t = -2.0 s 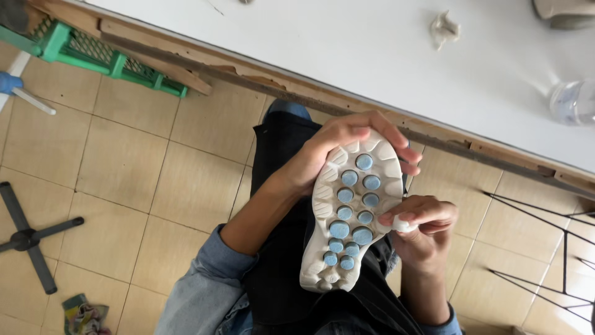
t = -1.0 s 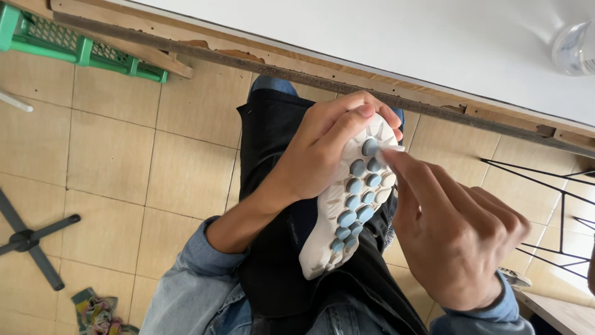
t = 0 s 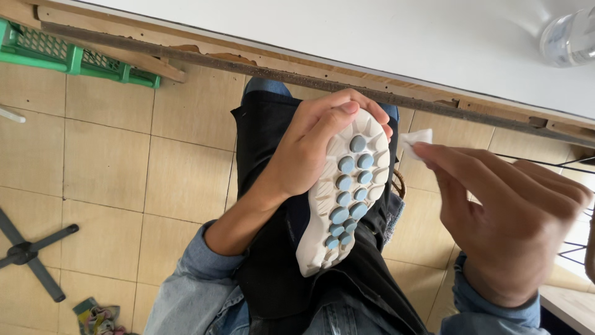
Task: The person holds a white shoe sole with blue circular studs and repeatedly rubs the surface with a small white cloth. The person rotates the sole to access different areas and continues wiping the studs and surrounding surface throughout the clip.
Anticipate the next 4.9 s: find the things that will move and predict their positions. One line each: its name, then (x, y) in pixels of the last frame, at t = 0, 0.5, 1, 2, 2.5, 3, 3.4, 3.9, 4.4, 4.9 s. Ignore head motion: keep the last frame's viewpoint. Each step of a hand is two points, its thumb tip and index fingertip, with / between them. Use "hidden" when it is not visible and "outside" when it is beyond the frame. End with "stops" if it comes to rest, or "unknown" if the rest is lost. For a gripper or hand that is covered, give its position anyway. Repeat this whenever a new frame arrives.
small white cloth: (416, 143) (390, 158) (392, 164) (411, 158) (373, 165) (372, 171) (367, 168) (380, 164) (419, 162) (392, 165)
left hand: (355, 105)/(386, 125) (360, 108)/(387, 129) (360, 113)/(390, 133) (358, 122)/(390, 140) (353, 118)/(386, 136) (361, 121)/(390, 136) (357, 119)/(386, 135) (362, 117)/(392, 137) stops
right hand: (421, 145)/(419, 149) (409, 165)/(384, 162) (404, 170)/(388, 171) (432, 171)/(418, 177) (381, 174)/(379, 169) (389, 174)/(372, 176) (385, 168)/(367, 173) (394, 155)/(384, 167) (434, 167)/(428, 173) (410, 164)/(391, 177)

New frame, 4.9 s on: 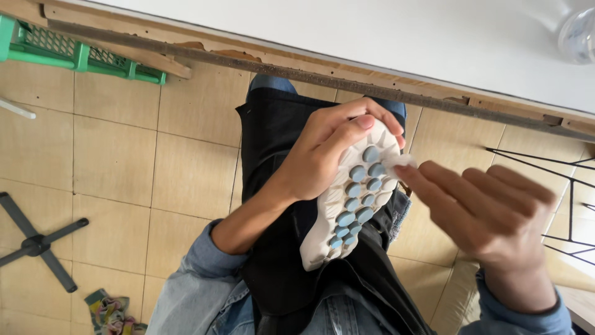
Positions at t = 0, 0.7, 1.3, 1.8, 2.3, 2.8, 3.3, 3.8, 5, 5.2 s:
small white cloth: (400, 164) (414, 160) (389, 168) (389, 161) (406, 162) (411, 165) (371, 181) (369, 183) (388, 166) (389, 172)
left hand: (372, 119)/(399, 138) (366, 124)/(396, 137) (360, 120)/(389, 132) (356, 111)/(387, 126) (353, 112)/(384, 125) (354, 116)/(385, 129) (360, 115)/(389, 129) (359, 119)/(388, 131) (359, 115)/(389, 131) (356, 114)/(384, 130)
right hand: (418, 163)/(398, 177) (426, 167)/(422, 172) (412, 174)/(385, 177) (393, 175)/(396, 168) (423, 167)/(416, 166) (426, 168)/(419, 171) (385, 190)/(374, 186) (384, 194)/(373, 190) (394, 180)/(391, 177) (402, 178)/(395, 180)

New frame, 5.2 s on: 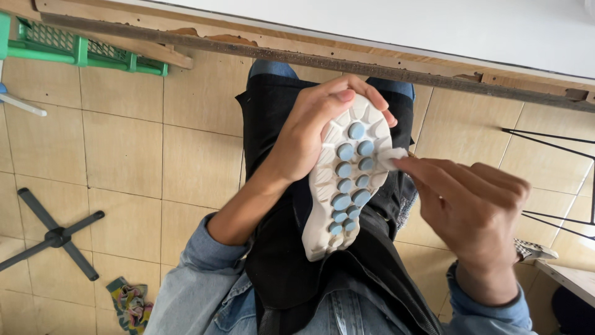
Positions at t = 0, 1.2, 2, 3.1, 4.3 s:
white-soled shoe with blue studs: (347, 177) (348, 173) (353, 175) (332, 171) (348, 173)
small white cloth: (391, 158) (385, 145) (407, 166) (409, 149) (429, 124)
left hand: (351, 96)/(383, 112) (352, 90)/(385, 107) (360, 96)/(394, 113) (362, 93)/(374, 124) (426, 157)/(432, 127)
right hand: (405, 164)/(397, 166) (397, 157)/(394, 155) (437, 167)/(420, 180) (424, 154)/(419, 146) (418, 135)/(436, 135)

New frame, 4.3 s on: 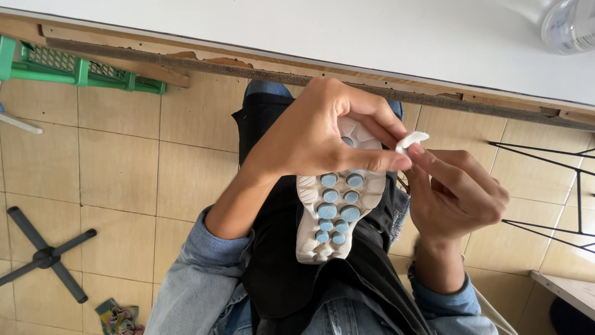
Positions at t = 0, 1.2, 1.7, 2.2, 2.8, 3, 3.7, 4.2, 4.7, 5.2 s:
white-soled shoe with blue studs: (338, 187) (336, 187) (337, 186) (337, 186) (336, 185) (337, 184) (332, 185) (336, 185) (320, 182) (332, 193)
small white cloth: (411, 141) (401, 159) (369, 176) (363, 168) (392, 164) (365, 168) (384, 162) (374, 167) (403, 154) (386, 154)
left hand: (407, 172)/(412, 145) (401, 162)/(404, 147) (385, 127)/(390, 125) (389, 128)/(393, 124) (388, 127)/(391, 122) (387, 124)/(391, 121) (383, 131)/(385, 127) (388, 140)/(386, 125) (350, 120)/(358, 103) (377, 123)/(376, 128)
right hand: (403, 151)/(419, 151) (390, 158)/(406, 147) (396, 176)/(374, 177) (392, 164)/(363, 168) (413, 164)/(397, 169) (410, 166)/(368, 170) (402, 155)/(386, 164) (394, 161)/(378, 167) (419, 154)/(413, 143) (407, 152)/(400, 150)

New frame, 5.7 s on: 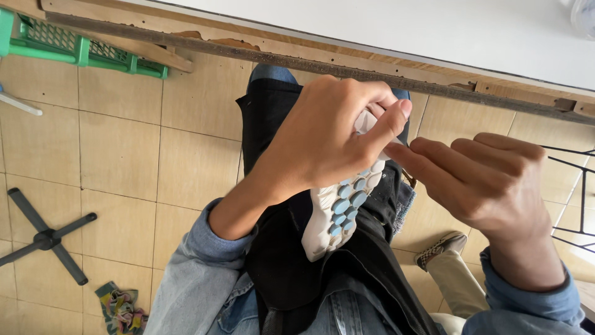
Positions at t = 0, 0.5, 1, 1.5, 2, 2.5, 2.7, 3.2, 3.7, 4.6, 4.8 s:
small white cloth: (390, 148) (374, 157) (390, 191) (377, 166) (373, 167) (367, 165) (369, 168) (364, 171) (366, 174) (362, 173) (358, 176)
left hand: (411, 109)/(390, 135) (402, 101)/(399, 122) (393, 115)/(408, 119) (377, 100)/(402, 112) (372, 105)/(394, 115) (375, 94)/(395, 113) (376, 97)/(396, 115) (380, 98)/(401, 116) (379, 104)/(397, 117) (379, 106)/(393, 119) (378, 107)/(391, 120)
right hand: (396, 147)/(394, 152) (383, 165)/(382, 157) (396, 188)/(392, 185) (388, 171)/(383, 170) (381, 173)/(380, 166) (382, 166)/(371, 167) (383, 171)/(374, 167) (378, 174)/(370, 171) (383, 182)/(371, 177) (385, 169)/(367, 177) (377, 176)/(364, 179)

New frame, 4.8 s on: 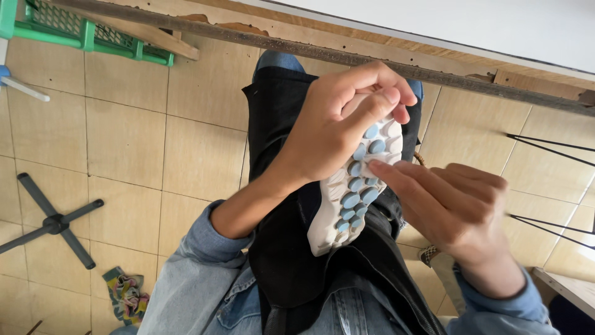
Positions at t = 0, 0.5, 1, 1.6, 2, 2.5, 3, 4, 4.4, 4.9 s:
white-soled shoe with blue studs: (357, 175) (365, 173) (356, 171) (357, 168) (359, 167) (356, 165) (361, 174) (349, 164) (357, 168) (358, 169)
small white cloth: (370, 168) (382, 160) (372, 168) (374, 159) (386, 150) (421, 137) (385, 165) (412, 136) (419, 138) (431, 129)
left hand: (397, 94)/(410, 110) (410, 94)/(415, 110) (399, 92)/(408, 110) (401, 87)/(410, 105) (405, 82)/(411, 99) (390, 83)/(407, 92) (391, 94)/(414, 104) (368, 84)/(409, 81) (420, 144)/(425, 134) (420, 152)/(413, 127)
right hand: (390, 169)/(377, 172) (418, 160)/(388, 164) (404, 166)/(375, 166) (409, 157)/(378, 163) (399, 153)/(384, 152) (445, 139)/(430, 138) (425, 153)/(393, 166) (436, 136)/(428, 135) (432, 139)/(428, 136) (446, 144)/(451, 139)

